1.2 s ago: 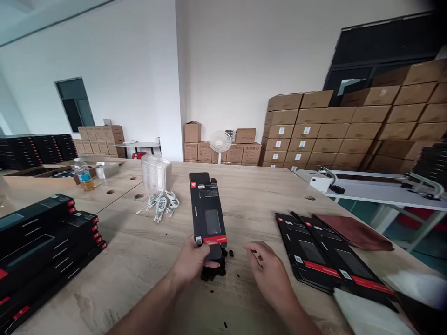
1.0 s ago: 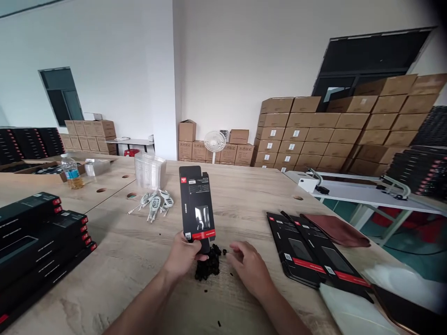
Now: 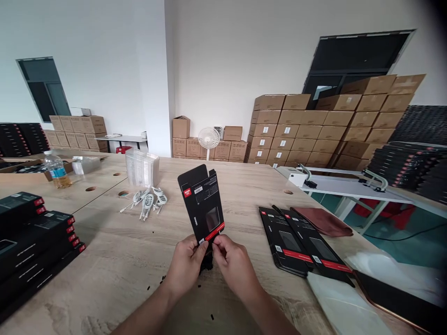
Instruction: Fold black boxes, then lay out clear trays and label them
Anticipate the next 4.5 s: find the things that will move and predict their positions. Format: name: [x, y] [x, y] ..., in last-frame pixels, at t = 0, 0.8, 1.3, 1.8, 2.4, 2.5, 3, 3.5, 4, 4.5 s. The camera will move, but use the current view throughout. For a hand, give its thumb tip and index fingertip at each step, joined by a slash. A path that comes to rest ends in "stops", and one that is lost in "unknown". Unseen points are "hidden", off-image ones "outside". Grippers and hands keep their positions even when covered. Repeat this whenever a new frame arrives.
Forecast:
black box with red stripe: [203, 205] [210, 219] [201, 274] [205, 285] [200, 263] [197, 265] [206, 280] [210, 292] [212, 297] [215, 297]
left hand: [210, 239]/[217, 240] [219, 247]/[227, 258] [202, 236]/[222, 254] [205, 246]/[233, 283] [198, 230]/[203, 237] [194, 226]/[201, 232] [204, 237]/[197, 219] [213, 250]/[217, 246] [216, 261]/[220, 250] [215, 257]/[219, 247]
right hand: [214, 246]/[213, 252] [229, 231]/[231, 230] [223, 247]/[223, 241] [239, 253]/[230, 254] [205, 265]/[197, 262] [203, 268]/[194, 263] [219, 257]/[222, 226] [228, 239]/[223, 236] [228, 242]/[224, 250] [228, 244]/[223, 251]

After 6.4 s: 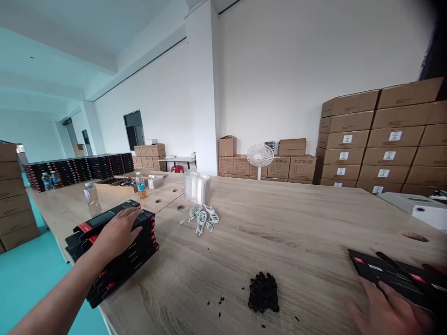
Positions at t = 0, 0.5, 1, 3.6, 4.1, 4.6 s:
black box with red stripe: [115, 237] [117, 240] [255, 324] [144, 225] stops
black box with red stripe: [398, 288] [398, 288] [398, 288] [264, 242] [248, 232] [260, 234]
left hand: [140, 227]/[142, 211] [134, 233]/[141, 226] unknown

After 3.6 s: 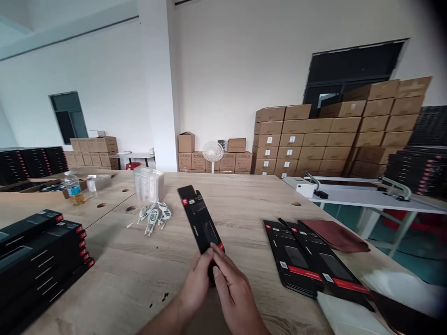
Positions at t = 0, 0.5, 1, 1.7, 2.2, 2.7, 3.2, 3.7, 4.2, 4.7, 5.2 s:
black box with red stripe: [203, 226] [191, 220] [202, 220] [258, 244] [218, 225] [202, 262] [208, 283] [225, 281] [202, 285] [207, 294] [211, 303]
left hand: [212, 249]/[220, 245] [198, 253]/[199, 249] [203, 253]/[205, 249] [215, 266]/[228, 255] [212, 252]/[224, 258] [199, 246]/[220, 268] [204, 262]/[224, 275] [220, 272]/[225, 288] [201, 248]/[198, 240] [207, 257]/[208, 252] [211, 270]/[215, 270]
right hand: [216, 269]/[208, 250] [219, 287]/[218, 283] [231, 273]/[225, 275] [221, 263]/[219, 273] [226, 245]/[232, 242] [218, 261]/[223, 250] [240, 245]/[239, 249] [227, 255]/[221, 255] [213, 269]/[214, 253] [221, 258]/[217, 261] [228, 257]/[228, 265]

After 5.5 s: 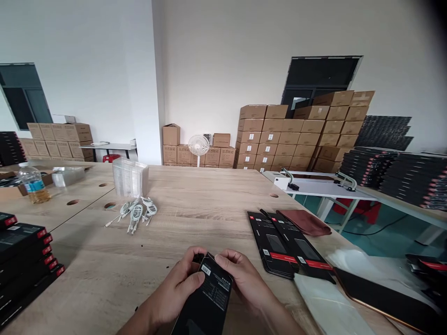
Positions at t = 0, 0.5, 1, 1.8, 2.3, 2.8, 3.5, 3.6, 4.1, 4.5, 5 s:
black box with red stripe: [206, 300] [208, 302] [195, 295] [27, 288] outside outside stops
black box with red stripe: [271, 243] [271, 243] [271, 243] [271, 243] [220, 234] [174, 225] [179, 212] [181, 211] [173, 209] stops
left hand: [204, 272]/[207, 253] [207, 270]/[211, 256] [194, 248]/[197, 238] unknown
right hand: [216, 254]/[218, 263] [215, 256]/[218, 268] [212, 257]/[204, 243] unknown

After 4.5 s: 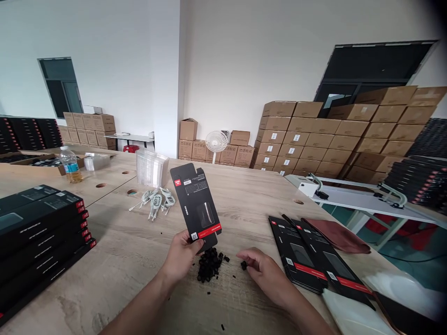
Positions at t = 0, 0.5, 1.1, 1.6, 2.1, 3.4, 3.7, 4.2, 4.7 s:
black box with red stripe: [196, 205] [197, 206] [198, 206] [208, 211] [225, 218] [212, 292] [202, 284] [238, 283] [211, 282]
left hand: [209, 238]/[210, 236] [209, 238]/[209, 235] [210, 239]/[210, 237] [220, 248]/[220, 245] [224, 254]/[231, 257] [226, 267]/[235, 267] [208, 246]/[238, 285] [240, 282]/[234, 297] [216, 247]/[214, 250]
right hand: [249, 265]/[237, 257] [245, 259]/[237, 262] [243, 265]/[240, 269] [225, 256]/[225, 264] [226, 259]/[222, 259] [233, 254]/[230, 247] [254, 258]/[241, 252] [243, 246]/[232, 247] [226, 259]/[226, 239]

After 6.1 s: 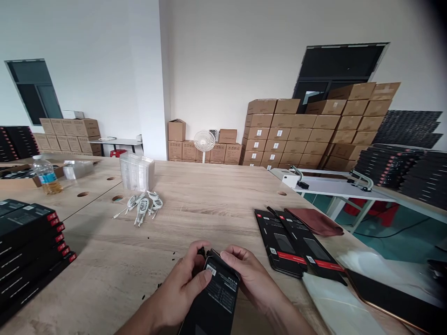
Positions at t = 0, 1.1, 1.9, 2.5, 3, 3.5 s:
black box with red stripe: [213, 298] [199, 275] outside outside outside outside
black box with red stripe: [279, 242] [279, 242] [279, 242] [250, 221] [236, 211] [201, 225]
left hand: [210, 268]/[212, 247] [198, 243]/[200, 234] outside outside [173, 266]/[178, 233] [207, 247]/[207, 238]
right hand: [222, 251]/[223, 262] [214, 250]/[206, 239] unknown

